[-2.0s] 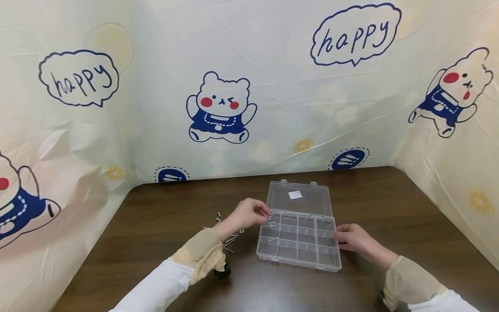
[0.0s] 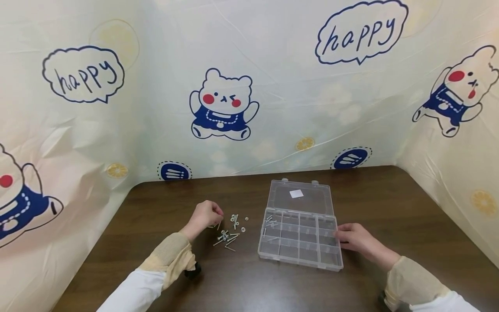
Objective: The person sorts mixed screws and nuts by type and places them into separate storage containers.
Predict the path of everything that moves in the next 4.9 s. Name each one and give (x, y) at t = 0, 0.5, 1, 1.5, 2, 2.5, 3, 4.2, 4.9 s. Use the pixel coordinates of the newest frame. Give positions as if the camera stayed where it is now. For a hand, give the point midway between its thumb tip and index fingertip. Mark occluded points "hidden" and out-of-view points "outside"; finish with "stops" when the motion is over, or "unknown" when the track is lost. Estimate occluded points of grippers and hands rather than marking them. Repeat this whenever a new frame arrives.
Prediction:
long silver screw: (219, 225) (219, 225) (219, 226) (223, 228) (229, 219) (238, 215) (254, 215) (275, 235) (275, 235)
left hand: (213, 219) (212, 223) (213, 224) (214, 225) (219, 219) (230, 213) (246, 213) (250, 227) (233, 231)

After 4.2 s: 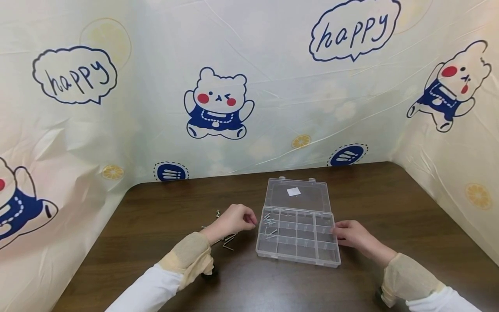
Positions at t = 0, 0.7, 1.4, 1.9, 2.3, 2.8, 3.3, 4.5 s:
silver screw: hidden hidden (236, 231) (242, 226) (255, 224) (268, 223) (271, 223) hidden
left hand: (247, 226) (230, 230) (227, 234) (232, 226) (245, 223) (259, 223) (260, 223) (233, 232)

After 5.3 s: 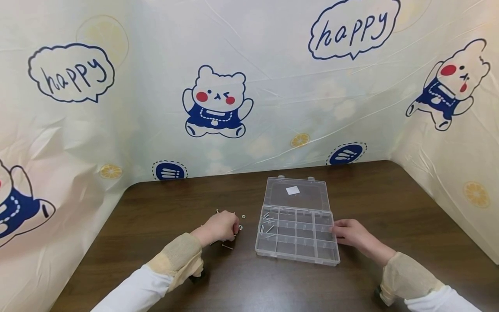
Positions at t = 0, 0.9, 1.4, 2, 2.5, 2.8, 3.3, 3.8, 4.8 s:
silver screw: (235, 234) (252, 224) (265, 218) (267, 218) hidden hidden hidden hidden hidden
left hand: (225, 237) (242, 223) (257, 219) (258, 218) (243, 208) (235, 208) (227, 212) (227, 215) (234, 211)

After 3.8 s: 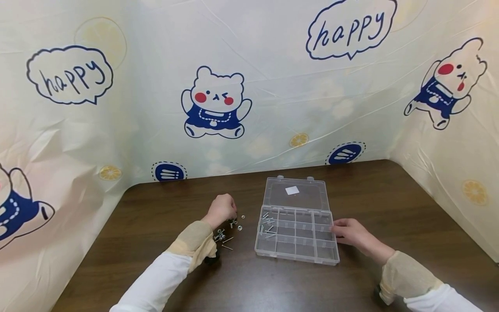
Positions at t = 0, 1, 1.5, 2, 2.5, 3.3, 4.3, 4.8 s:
silver screw: (235, 217) (242, 213) (258, 214) (266, 219) hidden hidden hidden hidden
left hand: (227, 215) (233, 211) (249, 213) (258, 220) (247, 219) (218, 213) (199, 226) (199, 228)

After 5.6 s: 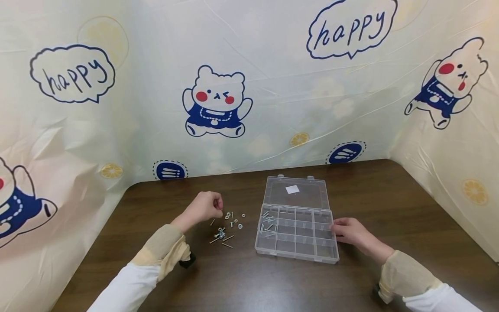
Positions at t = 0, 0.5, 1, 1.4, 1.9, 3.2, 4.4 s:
long silver screw: (221, 214) (242, 207) (259, 211) (267, 219) hidden hidden hidden
left hand: (211, 212) (233, 205) (249, 210) (259, 218) (253, 213) (226, 211) (231, 214)

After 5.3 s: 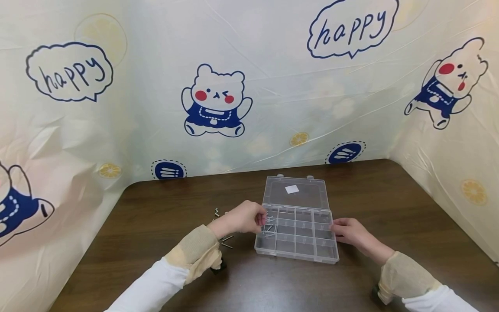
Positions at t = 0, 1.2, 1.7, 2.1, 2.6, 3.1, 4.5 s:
long silver screw: hidden hidden (211, 224) (211, 224) (213, 224) (221, 222) (261, 245)
left hand: (253, 228) (233, 224) (212, 217) (205, 220) (204, 224) (212, 221) (255, 233)

